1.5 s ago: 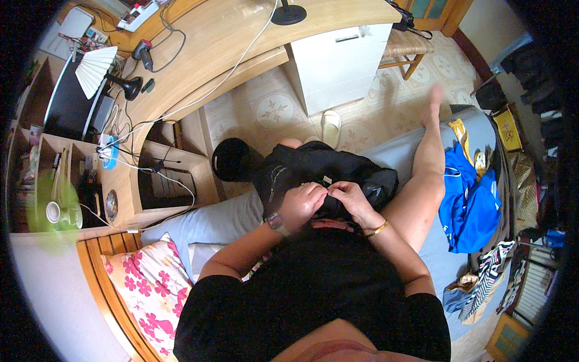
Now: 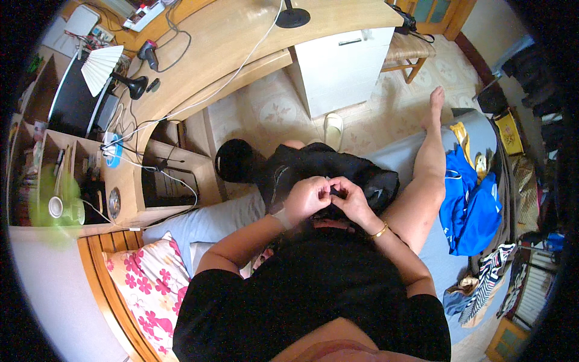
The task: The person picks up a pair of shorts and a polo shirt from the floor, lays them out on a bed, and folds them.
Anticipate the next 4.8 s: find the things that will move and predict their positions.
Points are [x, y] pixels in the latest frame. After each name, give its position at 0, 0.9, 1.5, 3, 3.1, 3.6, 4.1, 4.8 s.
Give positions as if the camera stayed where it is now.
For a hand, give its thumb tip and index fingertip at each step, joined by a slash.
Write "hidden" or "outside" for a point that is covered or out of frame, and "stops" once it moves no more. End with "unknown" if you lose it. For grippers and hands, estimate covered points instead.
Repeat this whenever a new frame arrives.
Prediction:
black athletic shorts: [326, 172] [337, 182] [337, 183] [383, 130] [388, 98] [378, 134] [405, 96] [397, 97]
left hand: [328, 197]/[325, 194] [318, 183]/[324, 167] [290, 137]/[284, 127] [231, 85]/[229, 71] [203, 61]/[203, 37] [235, 66]/[249, 67] [362, 89]/[362, 67] [293, 60]/[297, 51]
right hand: [328, 199]/[327, 189] [338, 199]/[331, 183] [377, 180]/[381, 177] [471, 117]/[479, 117] [504, 103]/[501, 97] [468, 110]/[458, 106] [402, 118]/[395, 85] [444, 95]/[437, 83]

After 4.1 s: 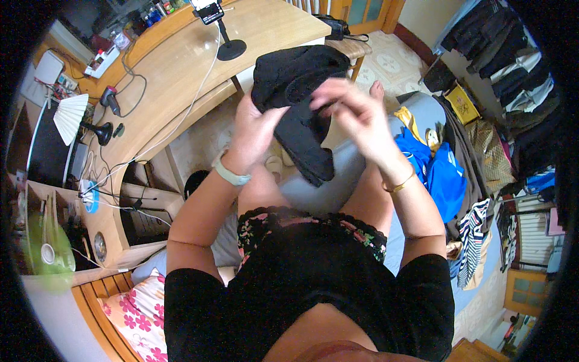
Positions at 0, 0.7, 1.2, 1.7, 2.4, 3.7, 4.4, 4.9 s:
black athletic shorts: [294, 100] [305, 101] [231, 171] [289, 238] [495, 184] [411, 254] [416, 228] hidden
left hand: [293, 101]/[291, 81] [233, 88]/[236, 79] [166, 120]/[177, 109] [188, 317]/[189, 306] [503, 118]/[505, 126] [278, 179]/[283, 172] [270, 191]/[280, 183] [229, 170]/[228, 153]
right hand: [335, 117]/[323, 90] [372, 86]/[365, 77] [311, 89]/[303, 96] [382, 294]/[395, 273] [552, 238]/[553, 220] [410, 232]/[414, 222] [258, 192]/[248, 175] [215, 146]/[209, 124]

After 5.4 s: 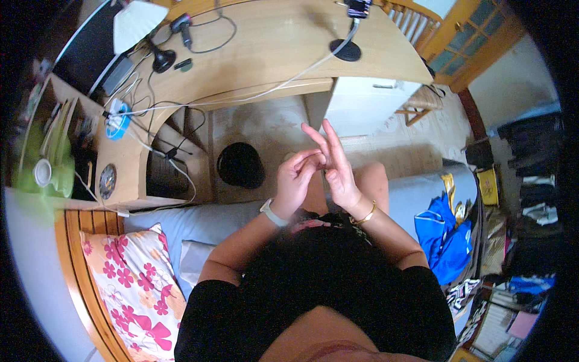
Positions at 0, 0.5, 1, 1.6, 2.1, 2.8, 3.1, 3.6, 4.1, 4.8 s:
left hand: [315, 162]/[320, 152] [354, 177]/[359, 168] [354, 181]/[358, 173] [347, 178]/[352, 170] [351, 184]/[354, 178] [350, 185]/[354, 184] [346, 182]/[348, 183] [350, 190]/[351, 188] [349, 183]/[350, 188] [347, 192]/[346, 193]
right hand: [337, 174]/[330, 120] [395, 186]/[378, 137] [394, 198]/[376, 147] [341, 211]/[342, 208] [342, 211]/[342, 212] [348, 209]/[346, 215] [339, 213]/[340, 216] [343, 218]/[346, 219] [335, 222]/[341, 220] [338, 229]/[342, 226]

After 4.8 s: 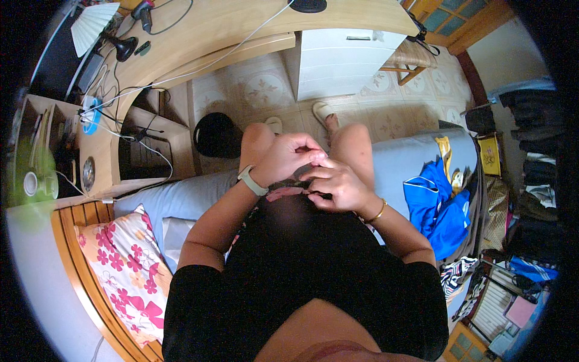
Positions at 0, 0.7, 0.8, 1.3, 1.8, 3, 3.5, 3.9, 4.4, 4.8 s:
left hand: [320, 156]/[320, 157] [320, 158]/[323, 159] [322, 157]/[325, 158] [321, 167]/[323, 158] [321, 160]/[321, 159] [292, 131]/[306, 142] [301, 138]/[305, 151] [296, 127]/[297, 143] [274, 136]/[274, 145] [266, 153]/[267, 159]
right hand: [312, 197]/[316, 193] [313, 200]/[317, 195] [314, 199]/[319, 195] [324, 192]/[328, 187] [319, 194]/[324, 189] [328, 185]/[328, 181] [327, 186]/[329, 181] [333, 182]/[334, 178] [338, 181]/[338, 179] [340, 177]/[343, 176]

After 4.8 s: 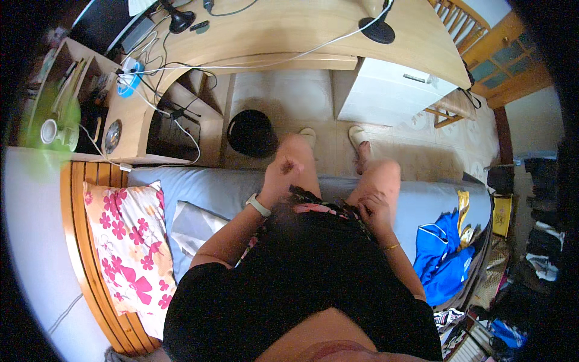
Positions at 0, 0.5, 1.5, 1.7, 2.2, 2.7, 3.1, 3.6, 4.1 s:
left hand: [297, 165]/[297, 170] [295, 156]/[297, 161] [314, 29]/[311, 26] [318, 33]/[316, 28] [319, 31]/[320, 33] [311, 33]/[308, 34] [303, 41]/[303, 38] [288, 34]/[289, 33] [343, 177]/[344, 181]
right hand: [360, 205]/[363, 206] [360, 206]/[362, 206] [353, 208]/[356, 210] [353, 210]/[356, 212] [355, 207]/[359, 211] [355, 208]/[360, 211] [355, 203]/[360, 206] [355, 202]/[361, 204] [332, 202]/[338, 201]

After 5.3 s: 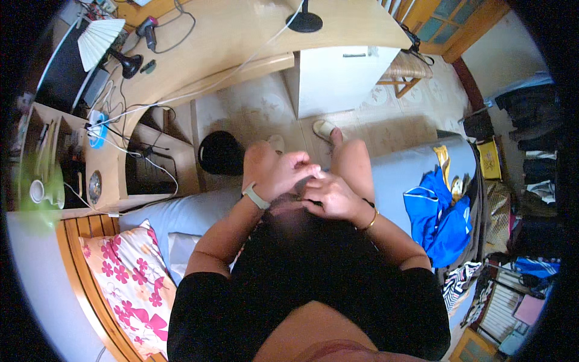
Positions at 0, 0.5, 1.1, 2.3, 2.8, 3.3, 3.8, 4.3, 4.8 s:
blue polo shirt: [438, 218] [438, 218] [438, 218] [438, 218] [438, 218] [438, 218] [438, 218] [427, 209] [352, 174]
left hand: [319, 170]/[309, 174] [322, 164]/[326, 171] [328, 184]/[325, 173] [318, 172]/[319, 168] [312, 152]/[306, 153] [307, 150]/[303, 143] [254, 157]/[249, 145] [300, 181]/[306, 172] [288, 159]/[290, 149]
right hand: [306, 205]/[310, 201] [317, 202]/[324, 199] [320, 201]/[320, 196] [311, 205]/[314, 205] [314, 201]/[314, 205] [348, 156]/[328, 149] [389, 179]/[401, 161] [386, 188]/[391, 181] [349, 163]/[359, 141]

